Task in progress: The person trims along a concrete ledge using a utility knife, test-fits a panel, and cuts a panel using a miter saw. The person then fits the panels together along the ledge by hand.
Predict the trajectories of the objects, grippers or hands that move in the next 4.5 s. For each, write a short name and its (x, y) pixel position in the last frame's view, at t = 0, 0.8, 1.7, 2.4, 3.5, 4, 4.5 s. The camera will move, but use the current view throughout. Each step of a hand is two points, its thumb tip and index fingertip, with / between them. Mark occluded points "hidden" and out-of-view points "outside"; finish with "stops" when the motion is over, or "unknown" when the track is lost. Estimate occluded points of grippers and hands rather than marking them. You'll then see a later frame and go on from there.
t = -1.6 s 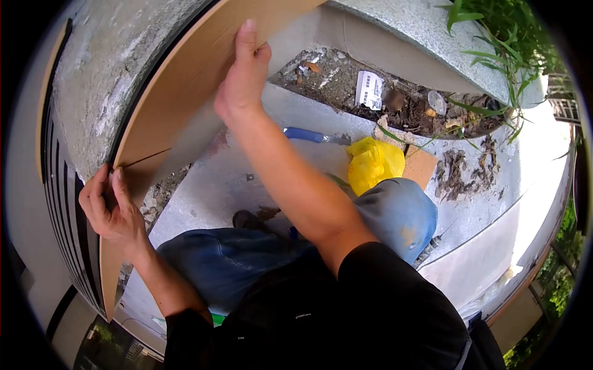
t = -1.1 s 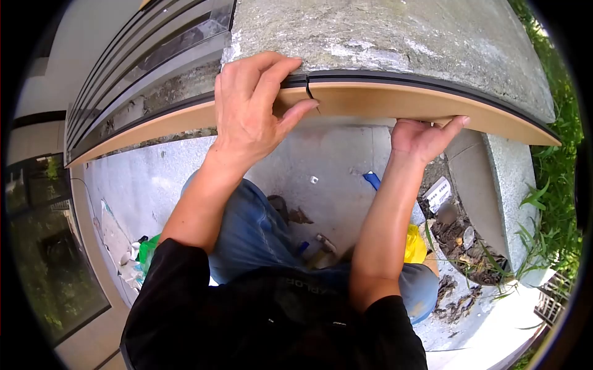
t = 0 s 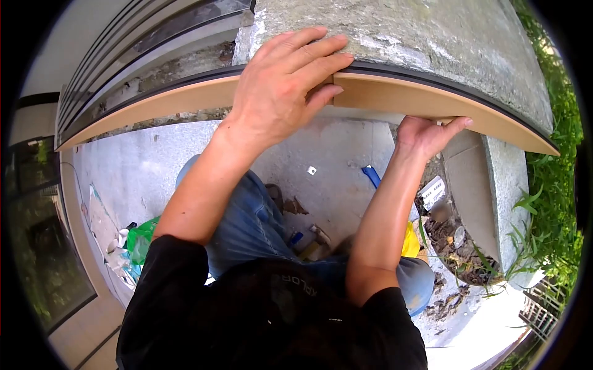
long tan panel with black edge: (449, 105) (442, 106) (434, 101) (428, 102) (426, 102) (446, 106) (452, 107)
right hand: (471, 124)/(460, 97) (469, 126)/(460, 98) (469, 127)/(461, 96) (469, 126)/(459, 95) (469, 128)/(458, 94) (464, 127)/(455, 101) (459, 120)/(450, 110)

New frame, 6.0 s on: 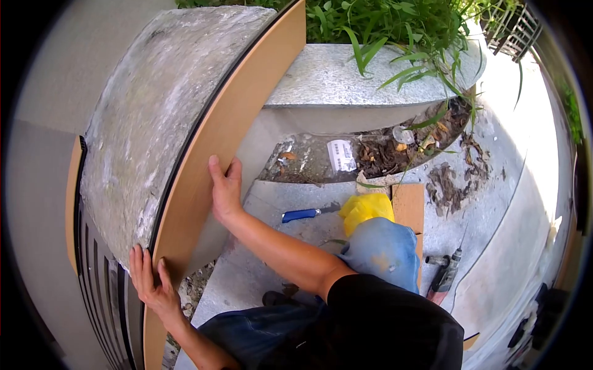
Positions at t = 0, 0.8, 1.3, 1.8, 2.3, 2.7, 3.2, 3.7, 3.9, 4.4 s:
long tan panel with black edge: (215, 139) (213, 136) (220, 140) (217, 151) (223, 139) (235, 137) (233, 115) (231, 93) (233, 84) (247, 73)
short tan hollow-core panel: (419, 252) (419, 252) (419, 252) (419, 252) (419, 252) (417, 310) (466, 229) (495, 66) (457, 68) (419, 40)
left hand: (157, 262)/(144, 250) (167, 192)/(150, 148) (218, 115)/(218, 69) (213, 110)/(215, 71) (218, 112)/(216, 69) (225, 115)/(224, 63) unknown
right hand: (214, 157)/(222, 152) (211, 159)/(225, 153) (206, 160)/(226, 153) (314, 158)/(326, 154) (429, 270)/(440, 265) (410, 282)/(420, 278) (464, 249)/(470, 241) (506, 101)/(507, 88) (468, 83)/(469, 66) (448, 78)/(443, 63)

